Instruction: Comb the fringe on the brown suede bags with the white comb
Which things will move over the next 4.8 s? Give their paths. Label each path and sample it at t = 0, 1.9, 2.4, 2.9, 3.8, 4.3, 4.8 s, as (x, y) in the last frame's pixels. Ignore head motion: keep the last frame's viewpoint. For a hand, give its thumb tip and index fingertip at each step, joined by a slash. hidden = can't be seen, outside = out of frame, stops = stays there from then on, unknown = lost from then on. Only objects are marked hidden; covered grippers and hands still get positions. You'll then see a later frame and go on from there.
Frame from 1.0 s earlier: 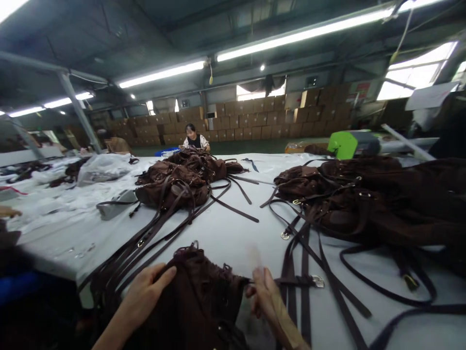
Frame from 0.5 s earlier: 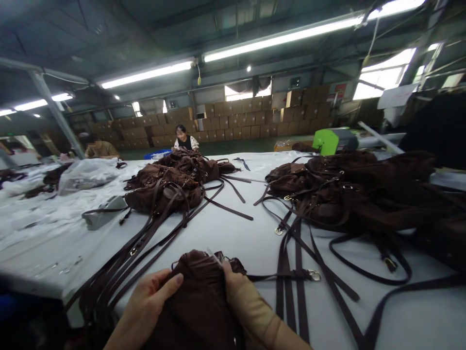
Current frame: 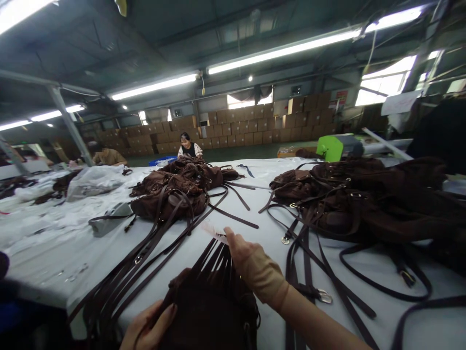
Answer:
white plastic comb: (217, 234) (247, 228) (218, 255) (183, 322) hidden hidden (184, 257)
brown suede fringed bag: (208, 309) (186, 297) (180, 304) (189, 279) hidden hidden (150, 305)
left hand: (174, 305)/(177, 303) (168, 251)/(170, 274) (174, 229)/(171, 246) (173, 218)/(170, 226) unknown
right hand: (235, 244)/(225, 232) (257, 238)/(251, 233) (227, 262)/(227, 271) (193, 340)/(192, 341) unknown

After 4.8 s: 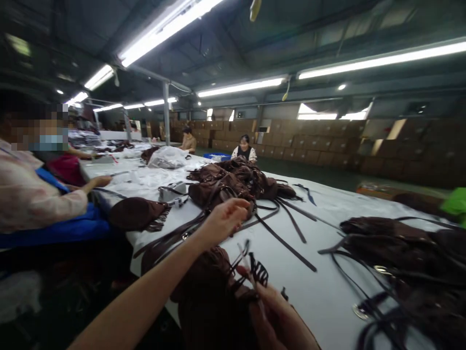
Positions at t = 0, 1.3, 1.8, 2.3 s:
white plastic comb: (250, 272) hidden hidden (291, 320)
brown suede fringed bag: (211, 301) (210, 284) (208, 288) (215, 286)
left hand: (249, 221)/(251, 216) (227, 248)/(228, 259) (233, 304)/(239, 284) (236, 261)/(243, 258)

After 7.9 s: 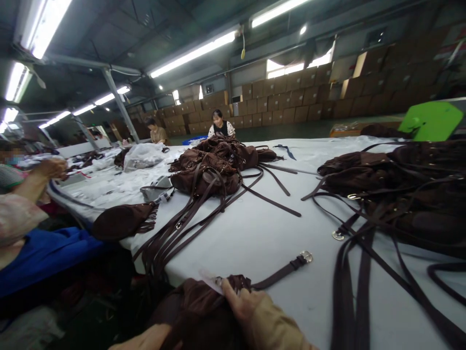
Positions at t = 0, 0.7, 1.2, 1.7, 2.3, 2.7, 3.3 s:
white plastic comb: (213, 282) (217, 226) (245, 266) (271, 247) (238, 237) (315, 223) (269, 309)
brown suede fringed bag: hidden (239, 284) (238, 300) (224, 280) (240, 286) (217, 277) (214, 283)
right hand: (234, 304)/(221, 280) (252, 235)/(233, 216) (274, 251)/(254, 241) (304, 235)/(279, 227) (270, 251)/(249, 231) (328, 229)/(317, 230) (228, 257)/(223, 253)

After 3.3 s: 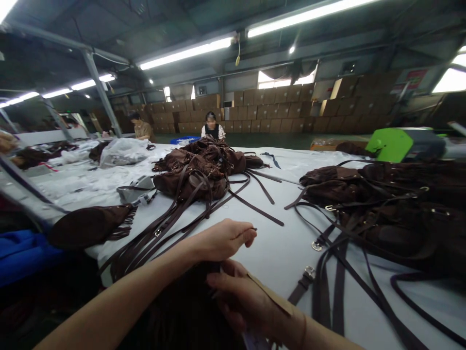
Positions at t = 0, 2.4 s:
white plastic comb: (251, 337) (261, 259)
brown suede fringed bag: (191, 311) (193, 271)
left hand: (255, 232)/(246, 247) (182, 226)/(184, 224)
right hand: (209, 276)/(204, 269) (267, 275)/(262, 277)

